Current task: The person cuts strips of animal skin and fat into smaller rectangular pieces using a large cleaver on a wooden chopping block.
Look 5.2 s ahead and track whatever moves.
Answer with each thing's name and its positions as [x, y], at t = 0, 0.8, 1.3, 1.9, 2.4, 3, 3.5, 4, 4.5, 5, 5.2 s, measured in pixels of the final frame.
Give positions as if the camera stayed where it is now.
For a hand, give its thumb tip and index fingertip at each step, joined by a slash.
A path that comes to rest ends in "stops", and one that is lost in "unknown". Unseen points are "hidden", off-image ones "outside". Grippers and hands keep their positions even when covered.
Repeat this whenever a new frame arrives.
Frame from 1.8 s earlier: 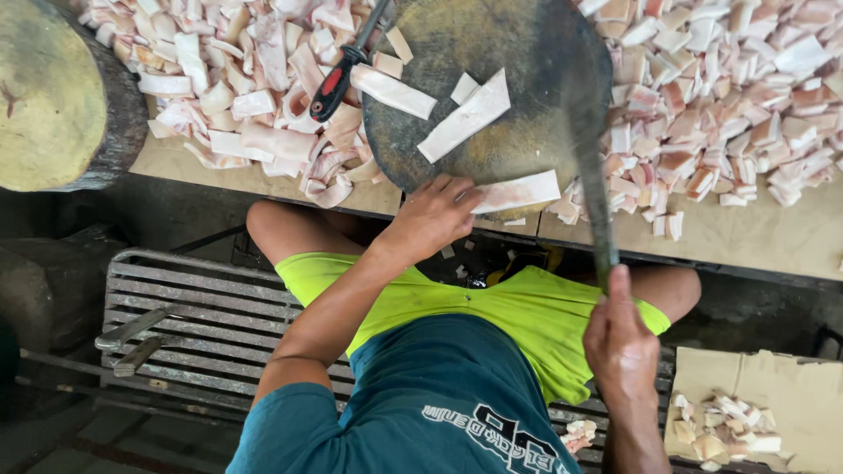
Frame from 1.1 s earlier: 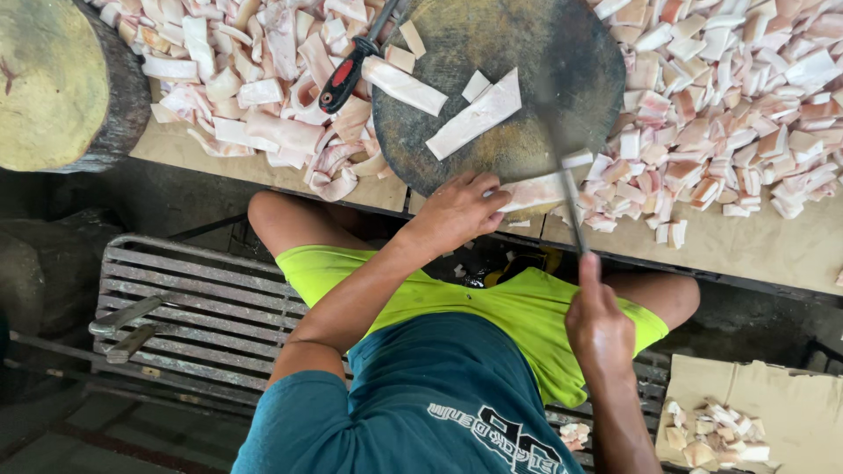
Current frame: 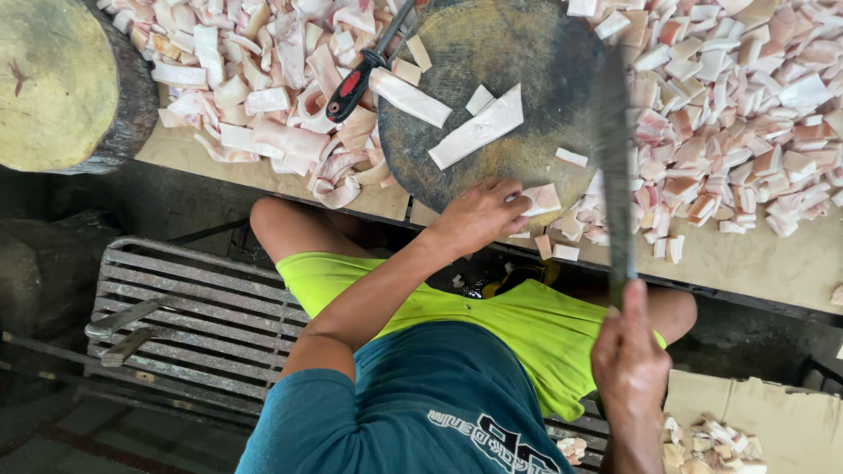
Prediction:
large cleaver: [618, 195] [565, 194] [573, 196] [642, 185] [759, 174] [784, 204] [580, 174] [552, 192] [554, 189] [570, 175] [512, 192]
long white skin strip with pointed end: [478, 129] [478, 129] [478, 129] [510, 141] [540, 189] [549, 178] [526, 182] [512, 192] [506, 195] [498, 194] [496, 193]
small white skin piece: [481, 100] [481, 100] [481, 100] [504, 114] [542, 157] hidden hidden hidden hidden hidden hidden
left hand: [522, 221]/[522, 205] [526, 225]/[519, 208] [516, 219]/[512, 198] [498, 164]/[500, 130] [519, 211]/[542, 184] [530, 192]/[561, 128] [511, 203]/[519, 179] [483, 216]/[490, 196] [484, 217]/[489, 200] stops
right hand: [617, 313]/[642, 281] [589, 311]/[602, 276] [589, 321]/[602, 287] [635, 290]/[655, 260] [643, 316]/[681, 307] [690, 336]/[747, 322] [607, 301]/[616, 268] [584, 303]/[592, 267] [587, 302]/[595, 265] [589, 307]/[604, 275] [556, 306]/[560, 269]

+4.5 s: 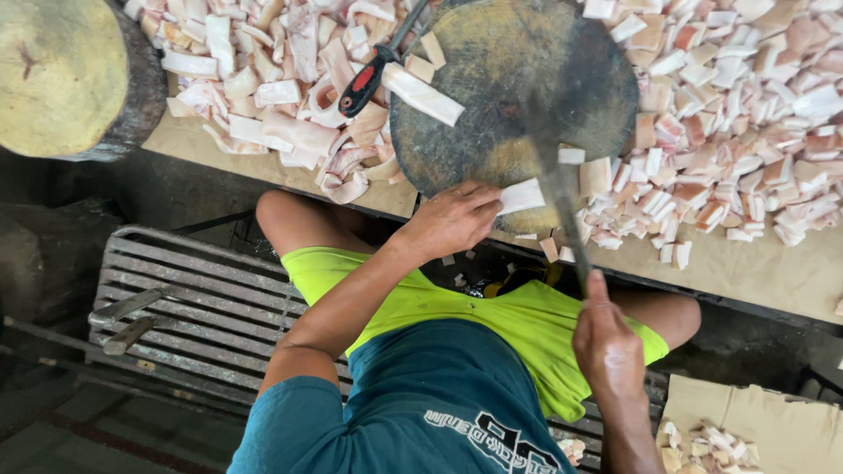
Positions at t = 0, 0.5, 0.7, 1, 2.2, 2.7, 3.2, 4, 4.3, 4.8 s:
large cleaver: [561, 195] [578, 181] [519, 196] [580, 179] [641, 197] [701, 184] [670, 183] [599, 186] [542, 201] [552, 202]
narrow white skin strip: [424, 95] [424, 95] [424, 95] [424, 95] [451, 122] [540, 203] [536, 205] [535, 208] [531, 208] hidden
left hand: [490, 220]/[496, 203] [490, 221]/[494, 206] [491, 220]/[493, 206] [493, 220]/[492, 209] [464, 139]/[454, 122] [519, 217]/[523, 181] [517, 215]/[513, 199] [529, 208]/[522, 204] [526, 206]/[519, 203] [387, 122]/[375, 87]
right hand: [589, 307]/[599, 272] [592, 313]/[609, 282] [559, 311]/[565, 274] [575, 320]/[595, 286] [616, 291]/[641, 260] [642, 320]/[682, 295] [619, 320]/[656, 296] [604, 317]/[625, 287] [566, 314]/[577, 275] [585, 311]/[595, 278]

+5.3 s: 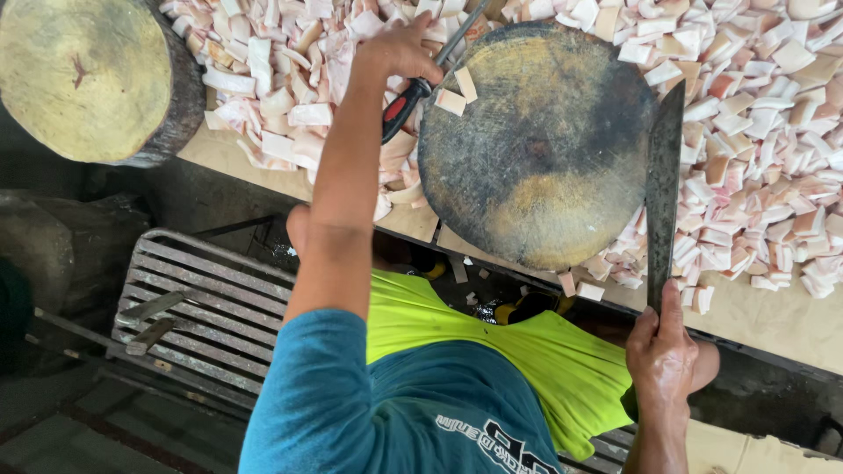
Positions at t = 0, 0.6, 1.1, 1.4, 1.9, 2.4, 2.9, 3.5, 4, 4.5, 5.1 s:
large cleaver: [661, 211] [664, 186] [666, 186] [667, 189] [625, 225] [638, 233] [637, 236] [665, 232] [651, 228] [625, 218] [735, 232]
handful of skin strips: hidden hidden [381, 24] [369, 14] [479, 148] [491, 155] stops
thick pale skin strip: hidden hidden hidden hidden [515, 110] [514, 110] [561, 132] [607, 222] [593, 228] [588, 233] [659, 223]
wide curved pinkish skin strip: hidden hidden hidden hidden [545, 97] [565, 84] stops
left hand: [438, 80]/[428, 7] [425, 75]/[421, 11] [409, 58]/outside [382, 15]/outside [521, 144]/[529, 45] [492, 127]/[486, 101] [541, 146]/[534, 134] [577, 235]/[591, 206] [541, 245]/[559, 210] [543, 249]/[561, 220] [660, 246]/[655, 190]
right hand: [654, 312]/[671, 285] [639, 287]/[662, 259] [633, 281]/[661, 253] [638, 286]/[665, 257] [613, 305]/[638, 270] [608, 308]/[623, 274] [605, 304]/[623, 274] [638, 330]/[670, 304] [650, 342]/[673, 311] [632, 339]/[650, 305] [688, 344]/[733, 322]

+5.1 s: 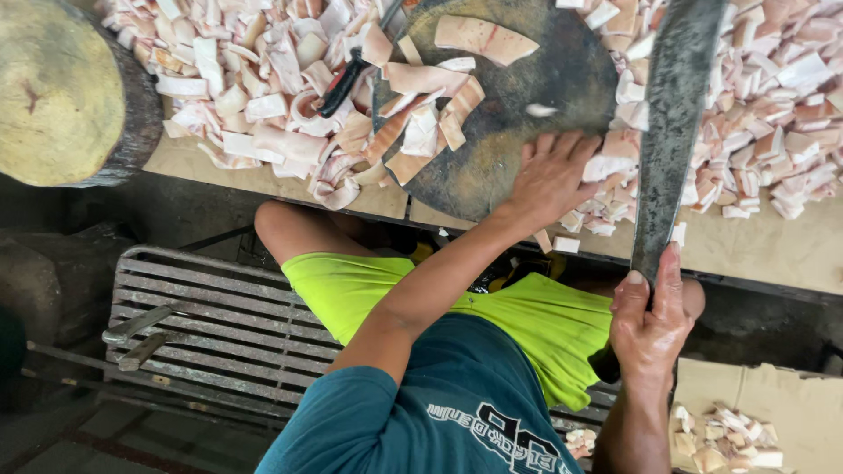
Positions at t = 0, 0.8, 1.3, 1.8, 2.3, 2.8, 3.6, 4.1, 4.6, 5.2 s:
large cleaver: [665, 158] [667, 165] [659, 172] [633, 164] [572, 171] [526, 186] [588, 169] [541, 210] [688, 121] [658, 169]
thick pale skin strip: [603, 166] [519, 189] [516, 190] [514, 189] [516, 190] [515, 190] [497, 198] hidden hidden hidden
wide curved pinkish skin strip: [486, 37] [486, 37] [486, 37] [486, 37] [486, 37] [486, 37] [486, 37] [486, 37] [482, 38] [531, 51]
left hand: [607, 189]/[595, 133] [493, 211]/[490, 185] [487, 218]/[488, 188] [490, 217]/[495, 186] [500, 212]/[500, 185] [503, 215]/[499, 193] [499, 220]/[484, 196] [441, 142]/[435, 120] [450, 13]/outside [513, 79]/[512, 68]
right hand: [638, 279]/[673, 248] [631, 294]/[667, 281] [628, 306]/[668, 281] [606, 294]/[642, 270] [581, 288]/[594, 260] [565, 301]/[564, 261] [591, 309]/[610, 277] [572, 315]/[579, 280] [678, 239]/[696, 205] [622, 276]/[655, 240]

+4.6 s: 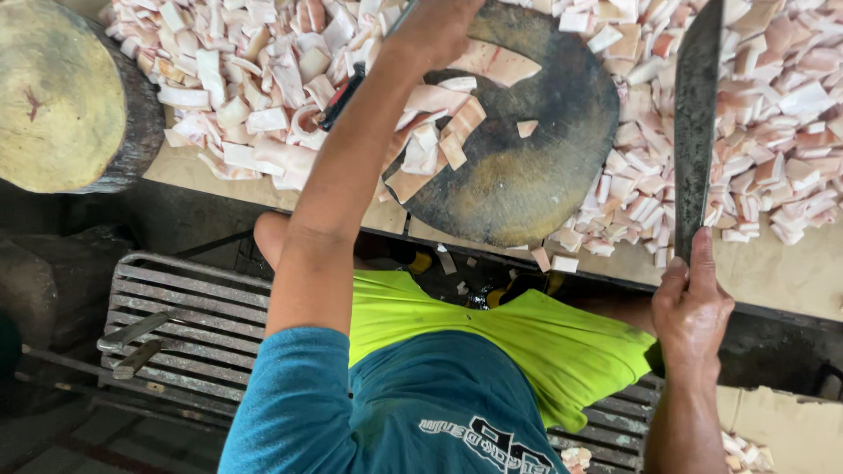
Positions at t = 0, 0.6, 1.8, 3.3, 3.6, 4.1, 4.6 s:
large cleaver: [693, 151] [663, 196] [563, 199] [598, 209] [630, 197] [600, 199] [564, 198]
wide curved pinkish skin strip: [493, 61] [543, 78] [543, 209] [517, 218] [513, 222] stops
left hand: [463, 35]/[478, 7] [523, 102]/[523, 93] [535, 229]/[536, 201] [496, 247]/[500, 225] [496, 246]/[505, 220] [500, 244]/[505, 223] [503, 244]/[503, 226]
right hand: [680, 266]/[699, 233] [625, 299]/[658, 265] [594, 316]/[607, 283] [599, 330]/[609, 304] [627, 339]/[650, 309] [612, 339]/[628, 305] [593, 331]/[606, 300]

